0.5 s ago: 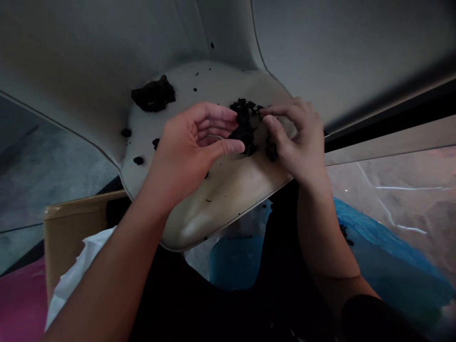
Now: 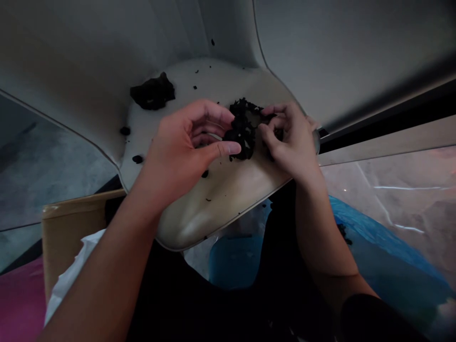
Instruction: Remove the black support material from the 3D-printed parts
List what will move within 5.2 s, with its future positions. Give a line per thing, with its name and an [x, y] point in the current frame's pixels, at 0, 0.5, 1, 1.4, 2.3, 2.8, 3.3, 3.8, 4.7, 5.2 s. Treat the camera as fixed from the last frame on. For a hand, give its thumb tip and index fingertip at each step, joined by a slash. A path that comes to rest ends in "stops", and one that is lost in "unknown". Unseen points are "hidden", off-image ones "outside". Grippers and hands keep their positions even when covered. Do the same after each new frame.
black ragged chunk: [242, 142] [239, 150] [235, 154] [244, 153] [246, 141] [247, 130] [251, 133] [256, 152] [230, 151] [238, 148]
black curved honeycomb piece: [255, 110] [258, 105] [259, 100] [261, 103] stops
left hand: [245, 146]/[236, 125] [243, 148]/[237, 137] [242, 148]/[237, 137] [241, 155]/[255, 133] [247, 146]/[244, 160] [247, 139]/[249, 154] [257, 136]/[244, 141] [244, 150]/[247, 145] [191, 148]/[178, 137] [240, 149]/[238, 147]
right hand: [262, 127]/[259, 113] [281, 143]/[269, 104] [279, 139]/[260, 106] [255, 130]/[253, 161] [244, 146]/[259, 157] [246, 140]/[264, 144] [247, 148]/[234, 125] [250, 155]/[247, 159] [215, 162]/[218, 132] [222, 165]/[233, 123]

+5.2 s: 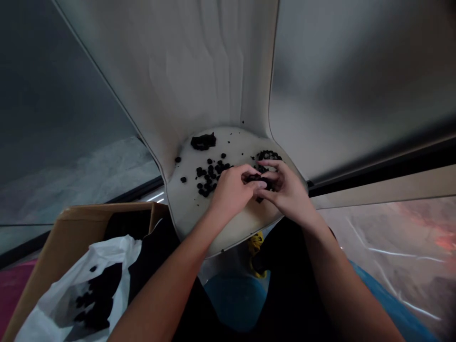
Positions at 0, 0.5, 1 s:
black ragged chunk: [261, 181] [261, 180] [280, 180]
left hand: [262, 182]/[261, 181] [259, 167]/[257, 167] [278, 179]/[275, 174]
right hand: [251, 190]/[258, 167] [269, 180]/[272, 190] [280, 177]/[282, 183]

